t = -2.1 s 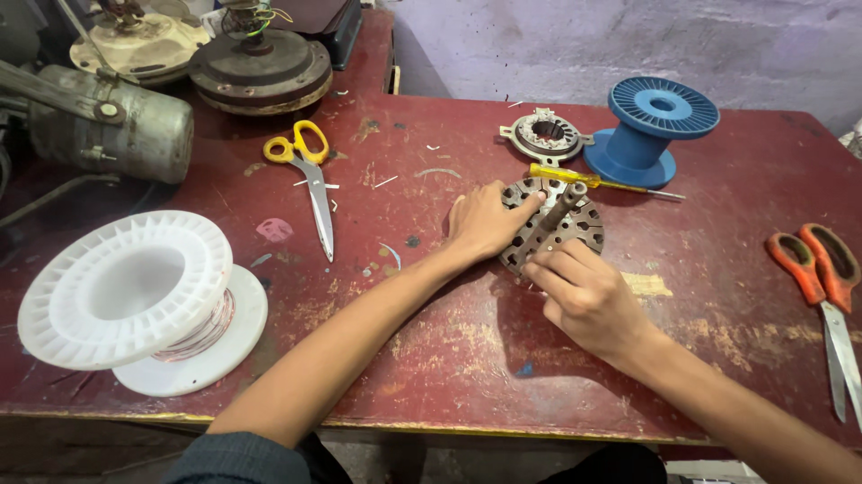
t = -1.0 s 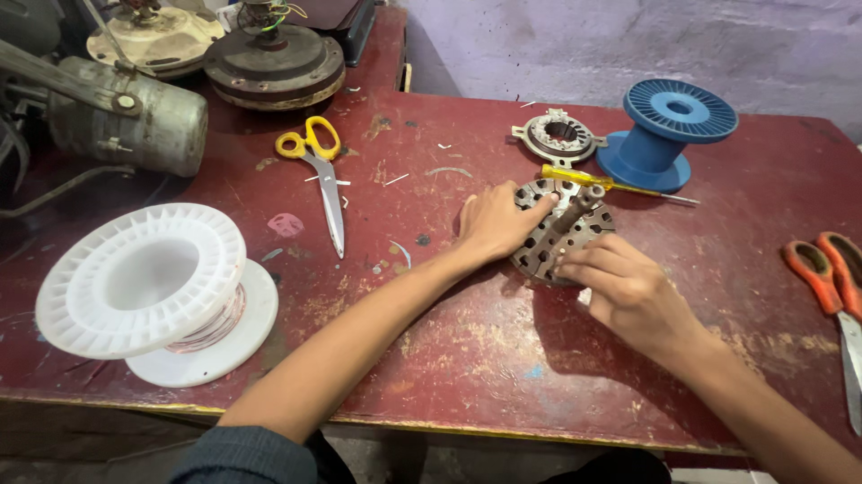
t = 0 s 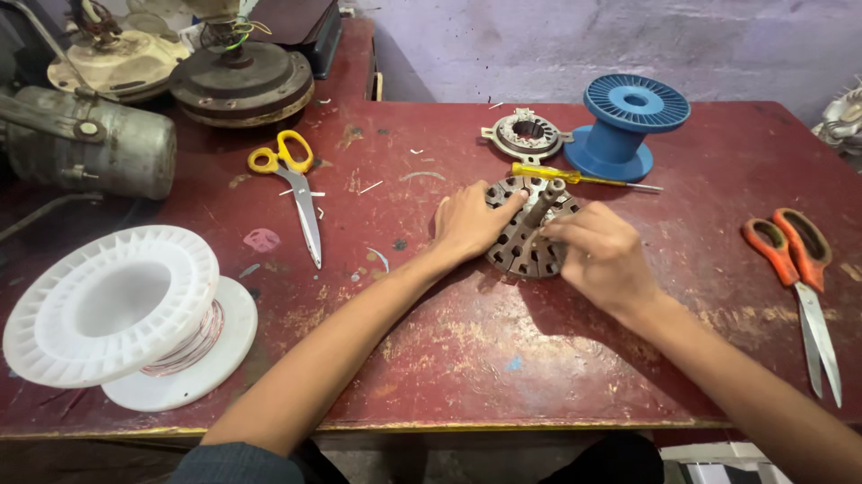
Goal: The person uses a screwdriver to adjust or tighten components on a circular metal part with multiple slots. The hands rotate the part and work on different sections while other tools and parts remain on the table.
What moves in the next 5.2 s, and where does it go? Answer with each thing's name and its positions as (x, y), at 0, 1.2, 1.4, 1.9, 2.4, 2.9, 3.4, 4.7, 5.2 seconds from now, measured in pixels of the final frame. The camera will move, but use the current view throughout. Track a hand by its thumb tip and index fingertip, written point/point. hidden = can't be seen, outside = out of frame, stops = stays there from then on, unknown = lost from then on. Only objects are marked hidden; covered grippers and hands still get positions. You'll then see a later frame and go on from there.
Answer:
left hand: (525, 196)/(487, 206) (524, 195)/(485, 209) (519, 187)/(486, 206) (503, 176)/(488, 209) (502, 179)/(486, 211) stops
right hand: (575, 240)/(547, 235) (572, 241)/(543, 235) (567, 244)/(540, 243) (581, 246)/(555, 247) (579, 232)/(556, 238) (589, 240)/(554, 243) (598, 216)/(570, 211) (593, 237)/(567, 226) (589, 245)/(564, 231)

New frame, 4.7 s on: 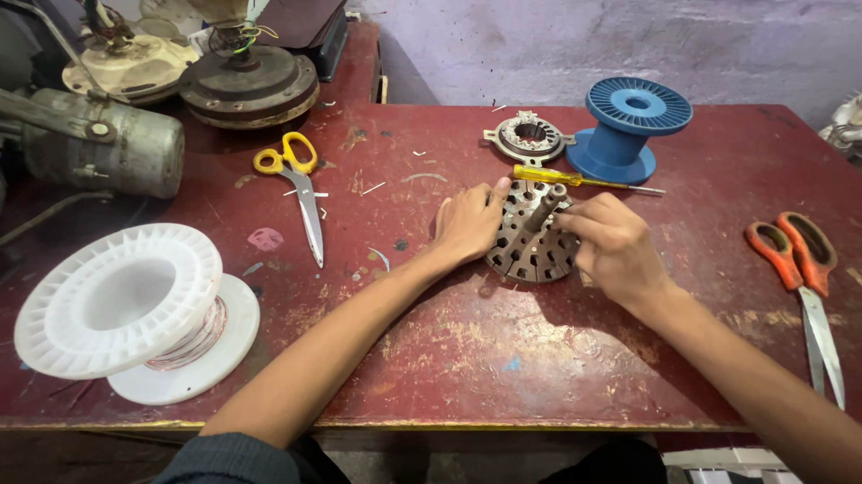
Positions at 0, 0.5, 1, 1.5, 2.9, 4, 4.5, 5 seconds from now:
right hand: (591, 237)/(565, 226) (587, 245)/(562, 231) (585, 237)/(558, 228) (584, 243)/(558, 239) (568, 256)/(537, 252) (566, 246)/(540, 240) (559, 265)/(534, 257) (571, 245)/(547, 230)

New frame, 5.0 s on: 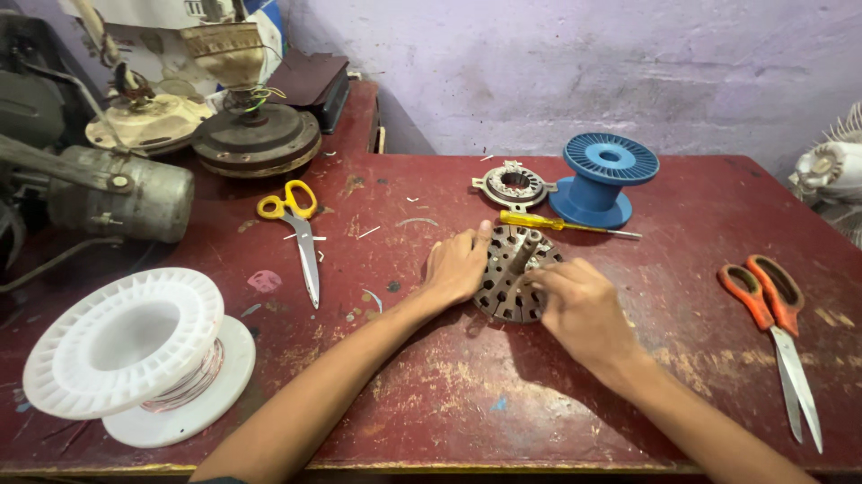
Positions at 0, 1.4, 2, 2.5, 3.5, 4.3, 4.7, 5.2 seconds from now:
small folded piece of dark sandpaper: hidden hidden hidden hidden (543, 289) (560, 293) (610, 193) (574, 233)
right hand: (553, 289)/(530, 275) (551, 292)/(524, 296) (556, 306)/(529, 301) (571, 292)/(541, 282) (546, 296)/(528, 286) (564, 297)/(540, 288) (607, 193)/(594, 194) (554, 234)/(552, 232)

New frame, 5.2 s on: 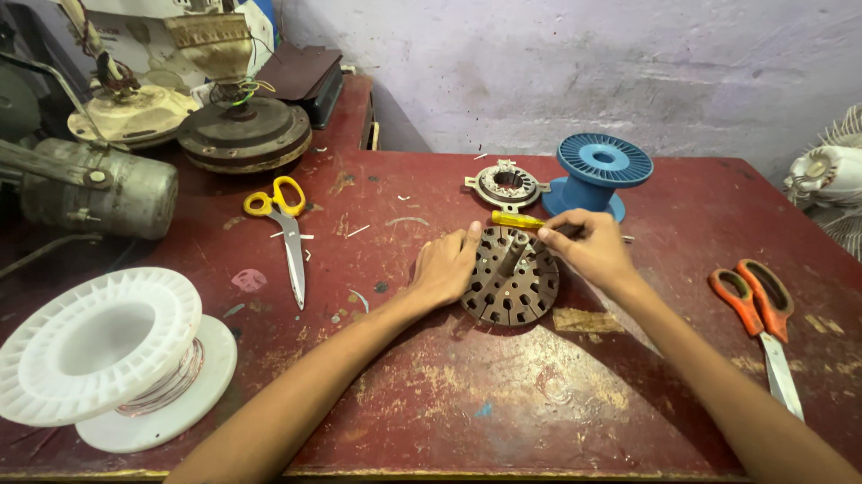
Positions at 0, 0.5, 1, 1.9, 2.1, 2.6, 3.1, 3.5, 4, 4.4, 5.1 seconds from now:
small folded piece of dark sandpaper: (564, 231) (554, 244) (554, 246) (554, 257) (554, 257) (556, 252) (584, 229) (560, 252) stops
right hand: (544, 233)/(542, 230) (548, 257)/(537, 236) (543, 255)/(535, 244) (569, 260)/(543, 251) (566, 261)/(542, 253) (566, 259)/(544, 247) (564, 240)/(556, 228) (561, 259)/(542, 252) (559, 255)/(547, 245) (562, 263)/(541, 256) (564, 260)/(538, 253)

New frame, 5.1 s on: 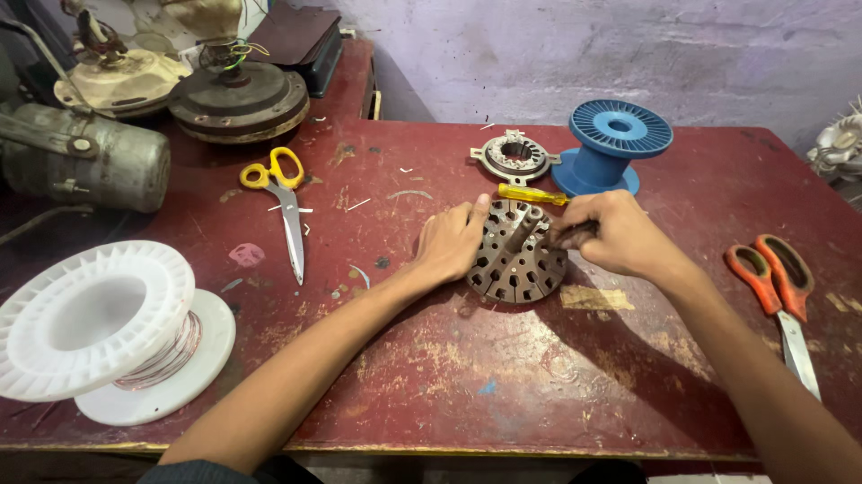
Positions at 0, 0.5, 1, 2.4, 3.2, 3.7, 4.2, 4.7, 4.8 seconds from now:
small folded piece of dark sandpaper: (570, 231) (566, 223) (564, 225) (564, 227) (572, 229) (567, 220) (564, 226) (556, 226) (550, 229)

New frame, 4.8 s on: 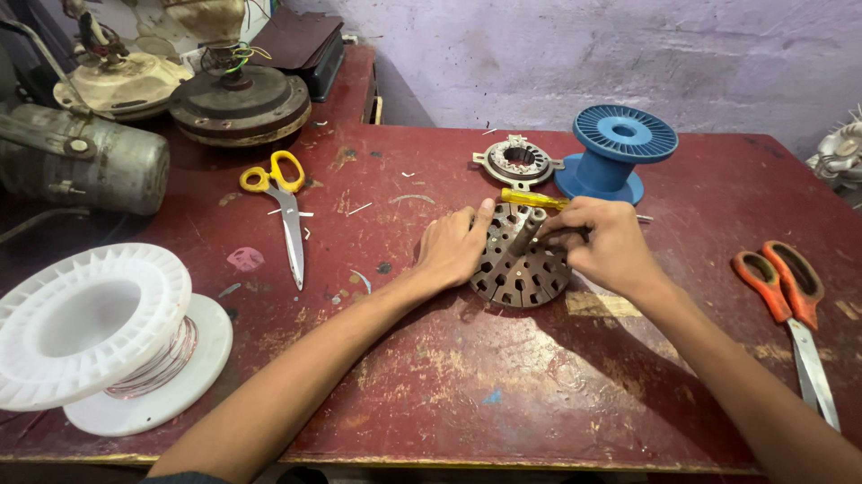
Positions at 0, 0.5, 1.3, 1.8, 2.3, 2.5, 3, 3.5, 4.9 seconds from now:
small folded piece of dark sandpaper: (556, 234) (556, 235) (557, 228) (572, 215) (558, 229) (554, 236) (548, 227) (552, 237) (546, 230)
right hand: (574, 240)/(546, 225) (568, 242)/(545, 227) (572, 232)/(549, 216) (573, 220)/(556, 206) (567, 233)/(542, 223) stops

